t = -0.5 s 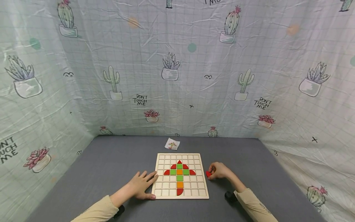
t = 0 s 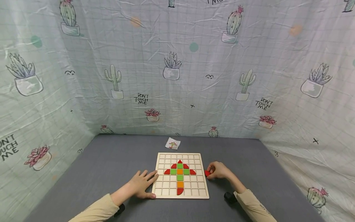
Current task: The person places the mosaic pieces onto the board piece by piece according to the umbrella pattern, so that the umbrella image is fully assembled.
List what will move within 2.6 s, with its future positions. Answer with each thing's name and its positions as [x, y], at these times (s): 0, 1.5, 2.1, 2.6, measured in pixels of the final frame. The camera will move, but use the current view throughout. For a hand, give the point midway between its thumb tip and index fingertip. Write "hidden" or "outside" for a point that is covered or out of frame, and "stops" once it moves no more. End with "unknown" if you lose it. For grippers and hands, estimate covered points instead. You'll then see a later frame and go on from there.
red quarter-circle mosaic piece: [207, 173] [175, 191] [174, 192] hidden
right hand: [207, 176] [175, 194] [174, 194] unknown

